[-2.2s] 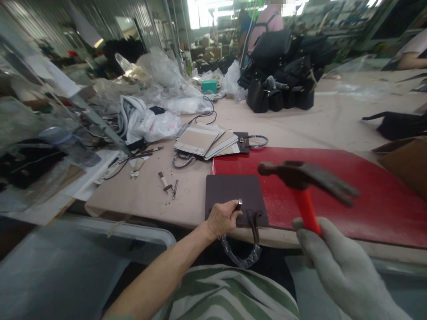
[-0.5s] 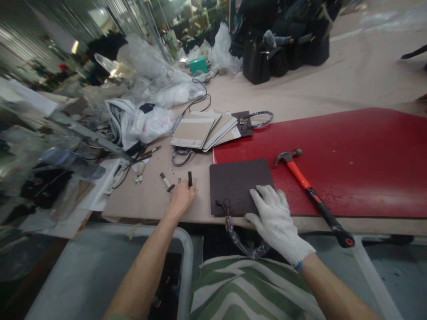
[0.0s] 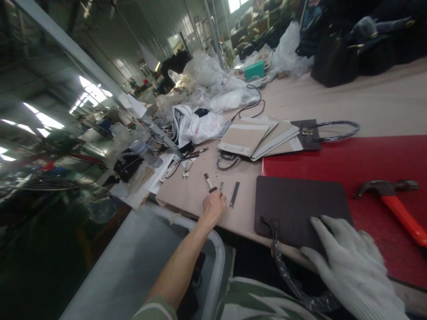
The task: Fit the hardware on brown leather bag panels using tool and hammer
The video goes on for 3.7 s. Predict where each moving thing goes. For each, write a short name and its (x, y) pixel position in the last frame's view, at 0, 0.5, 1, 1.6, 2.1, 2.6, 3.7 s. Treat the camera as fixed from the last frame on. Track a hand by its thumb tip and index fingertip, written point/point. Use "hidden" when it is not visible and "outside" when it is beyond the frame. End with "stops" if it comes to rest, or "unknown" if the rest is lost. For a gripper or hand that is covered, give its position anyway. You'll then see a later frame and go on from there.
orange-handled claw hammer: (415, 229) (415, 229) (415, 229) (415, 229) (426, 242) outside outside
thin round metal punch: (222, 188) (223, 187) (287, 212) (294, 219) (299, 225) stops
left hand: (223, 196)/(224, 198) (224, 189)/(222, 192) (296, 213)/(286, 203) (293, 219)/(299, 220) (299, 226)/(306, 230) (302, 229)/(308, 232) (300, 229)/(307, 232)
right hand: (314, 241)/(315, 221) (313, 247)/(315, 223) (313, 248)/(315, 224) (313, 249)/(315, 224) (405, 254)/(424, 245) outside outside

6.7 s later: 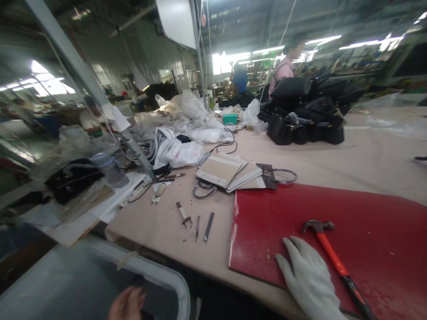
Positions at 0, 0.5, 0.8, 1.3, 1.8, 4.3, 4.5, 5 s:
brown leather bag panel with handle and clasp: (218, 170) (218, 170) (221, 156) (251, 219) (267, 234) hidden hidden hidden
left hand: (147, 266)/(146, 266) (211, 195)/(214, 194) (210, 178)/(211, 180) (236, 250)/(242, 253) (266, 279)/(272, 290) unknown
right hand: (283, 252)/(286, 241) (285, 251)/(288, 239) (285, 252)/(287, 240) (307, 260)/(308, 245) (286, 274)/(282, 251) unknown

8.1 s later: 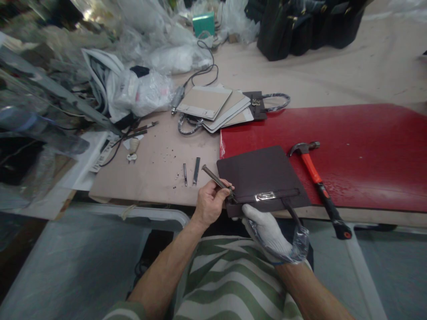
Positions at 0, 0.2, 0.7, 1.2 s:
two-pronged metal punch: (218, 180) (220, 180) (221, 178) (225, 171)
left hand: (230, 187)/(229, 186) (231, 188)/(230, 186) (234, 187)/(233, 185) (233, 182)/(235, 178)
right hand: (244, 202)/(240, 196) (242, 202)/(237, 211) (245, 209)/(240, 211) (242, 198)/(237, 205)

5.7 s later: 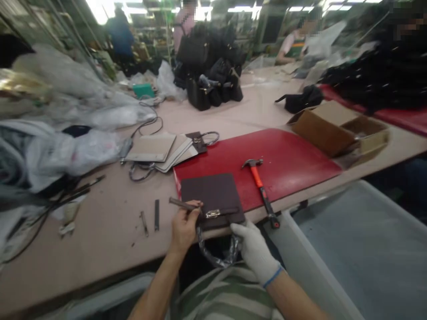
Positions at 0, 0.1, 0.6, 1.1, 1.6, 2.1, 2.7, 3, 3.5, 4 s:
brown leather bag panel with handle and clasp: (211, 201) (210, 200) (212, 197) (214, 202) (210, 205) (207, 205) (206, 208) (205, 209) (199, 199) (198, 200)
two-pronged metal punch: (186, 205) (194, 205) (199, 204) (211, 197) (210, 202) (209, 203) (206, 201) (207, 203) (212, 192) (218, 200)
left hand: (197, 208)/(197, 207) (202, 209)/(203, 208) (209, 207)/(208, 207) (218, 202)/(218, 201) (219, 207)/(219, 205) (218, 210)/(219, 206) (216, 207)/(216, 204) (217, 211)/(218, 207) (216, 200)/(220, 196) (218, 207)/(222, 201)
right hand: (229, 224)/(230, 219) (231, 221)/(233, 222) (230, 218)/(230, 221) (234, 225)/(229, 218) (230, 224)/(228, 221) (227, 225)/(226, 224) (229, 226)/(228, 231) (228, 226)/(228, 231) (219, 211)/(222, 216) (225, 221)/(226, 226)

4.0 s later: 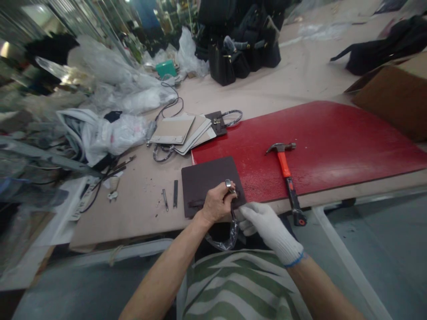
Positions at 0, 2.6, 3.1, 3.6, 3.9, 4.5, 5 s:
two-pronged metal punch: (231, 188) hidden (145, 186) (144, 195) stops

